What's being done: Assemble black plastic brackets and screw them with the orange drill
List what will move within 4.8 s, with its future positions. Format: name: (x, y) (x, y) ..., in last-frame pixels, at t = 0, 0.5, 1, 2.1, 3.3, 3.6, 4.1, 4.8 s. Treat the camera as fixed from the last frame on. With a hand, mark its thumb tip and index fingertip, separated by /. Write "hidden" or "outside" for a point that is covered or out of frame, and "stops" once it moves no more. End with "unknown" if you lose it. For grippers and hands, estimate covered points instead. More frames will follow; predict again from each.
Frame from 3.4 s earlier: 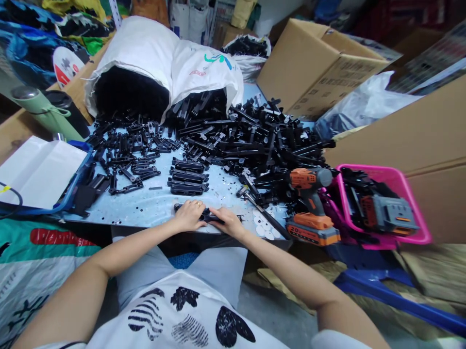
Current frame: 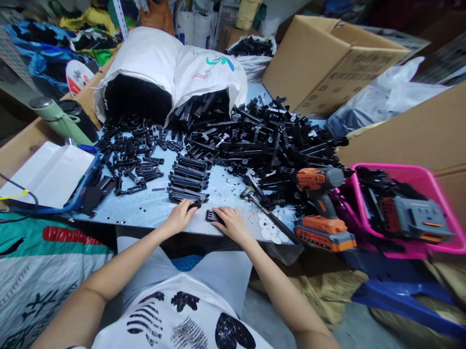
black plastic bracket channel: (218, 217) (216, 217) (205, 215) (195, 213) (186, 216) stops
short black plastic lever: (195, 205) (168, 201) (192, 207) (182, 218) hidden hidden hidden hidden
left hand: (193, 208)/(195, 206) (169, 204)/(171, 201) (194, 211)/(196, 199) (187, 221)/(181, 203) (202, 218)/(205, 214) (202, 218)/(206, 212) (208, 229)/(206, 214) (208, 228)/(206, 216)
right hand: (216, 223)/(215, 209) (212, 221)/(211, 209) (202, 206)/(198, 193) (214, 163)/(219, 158) (217, 235)/(221, 230) (218, 237)/(223, 230) (216, 232)/(222, 228) (219, 208)/(223, 200)

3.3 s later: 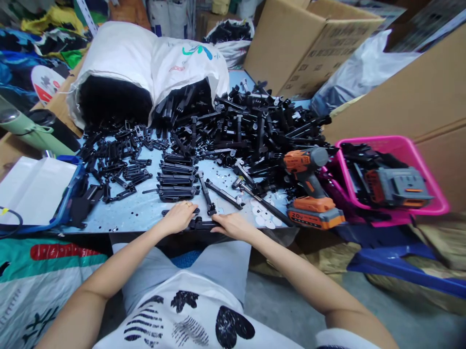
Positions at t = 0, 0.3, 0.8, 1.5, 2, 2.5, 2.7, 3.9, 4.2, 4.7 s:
long black plastic arm: (206, 225) (207, 225) (207, 224) (210, 217) (217, 218) stops
long black plastic arm: (224, 195) (224, 195) (224, 195) (220, 192) (233, 159) hidden hidden hidden hidden hidden
left hand: (194, 214)/(198, 210) (195, 214)/(198, 208) (202, 225)/(198, 210) (201, 223)/(199, 211) (162, 154)/(162, 151) (203, 146)/(205, 149) (200, 129)/(199, 127) (233, 195)/(231, 189) (229, 191)/(231, 191) (234, 189)/(236, 189)
right hand: (211, 229)/(215, 223) (213, 230)/(217, 223) (210, 226)/(216, 221) (210, 202)/(214, 194) (231, 170)/(231, 154) (208, 161)/(207, 156) (203, 151)/(199, 145) (233, 183)/(229, 179) (232, 180)/(231, 179) (244, 173)/(244, 171)

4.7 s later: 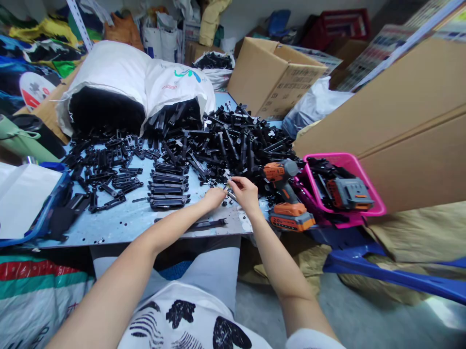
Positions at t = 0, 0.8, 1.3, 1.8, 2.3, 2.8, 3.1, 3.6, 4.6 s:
orange cordless drill: (287, 194) (287, 194) (287, 194) (287, 194) (287, 194) (286, 195) (287, 197) (246, 165) (167, 160)
black plastic bracket channel: hidden (173, 220) (175, 221) (186, 250) (198, 276) hidden hidden hidden hidden
long black plastic arm: (207, 225) (205, 224) (206, 225) (202, 245) hidden hidden hidden hidden hidden
left hand: (223, 196)/(224, 196) (147, 219)/(152, 222) (159, 222)/(161, 217) (185, 239)/(176, 238) (176, 287)/(194, 246) (182, 181)/(172, 173) (185, 174)/(176, 170) (190, 183)/(178, 174) (191, 187)/(178, 176)
right hand: (232, 181)/(232, 180) (196, 222)/(193, 225) (192, 225)/(188, 219) (203, 250)/(211, 240) (192, 237)/(186, 226) (272, 185)/(280, 183) (266, 184)/(271, 185) (232, 169)/(233, 168) (159, 171)/(162, 169)

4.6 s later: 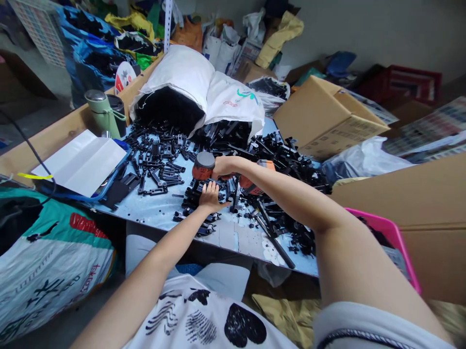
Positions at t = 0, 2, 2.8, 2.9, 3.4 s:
orange cordless drill: (226, 173) (258, 187) (262, 192) (264, 192) (263, 202)
left hand: (230, 201)/(217, 185) (206, 238)/(207, 215) (208, 235)/(208, 214) stops
right hand: (215, 180)/(216, 178) (241, 189)/(242, 188) (246, 195)/(248, 193) (246, 196)/(246, 194) (248, 205)/(246, 203)

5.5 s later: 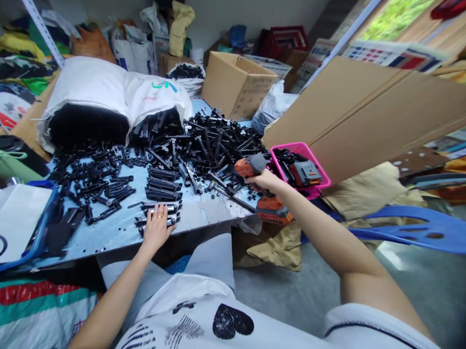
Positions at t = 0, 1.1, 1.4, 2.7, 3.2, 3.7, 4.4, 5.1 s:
bunch of assembled black brackets: (162, 201) (162, 201) (162, 201) (135, 234) outside hidden hidden hidden
left hand: (174, 223)/(167, 206) (172, 223)/(167, 209) (155, 229)/(154, 232) (95, 267)/(103, 253) outside unknown
right hand: (249, 180)/(250, 177) (248, 179)/(253, 174) (199, 172)/(198, 166) (119, 240)/(115, 212) unknown

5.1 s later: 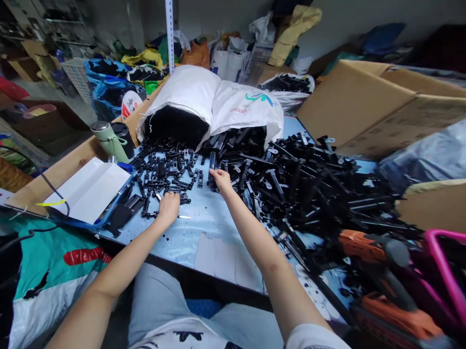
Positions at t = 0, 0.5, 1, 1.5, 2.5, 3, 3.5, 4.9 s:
black plastic bracket channel: (213, 167) (225, 248) (231, 258) (248, 262) (240, 257) (223, 259) (210, 248) (220, 257)
short black plastic lever: hidden (183, 210) (221, 243) (229, 251) (230, 250) hidden hidden (205, 267)
long black plastic arm: hidden hidden (268, 228) (268, 228) (268, 228) (260, 221) (247, 258) (250, 281)
left hand: (175, 201)/(178, 200) (183, 213)/(178, 211) (220, 247)/(218, 242) (224, 258)/(231, 242) (230, 255)/(236, 241) (217, 258)/(231, 255) (223, 258)/(227, 247) (212, 187)/(214, 183)
right hand: (209, 171)/(210, 174) (223, 259)/(223, 244) (232, 247)/(229, 229) (247, 256)/(239, 233) (234, 262)/(233, 237) (262, 221)/(254, 218) (254, 256)/(253, 252) (252, 272)/(251, 267)

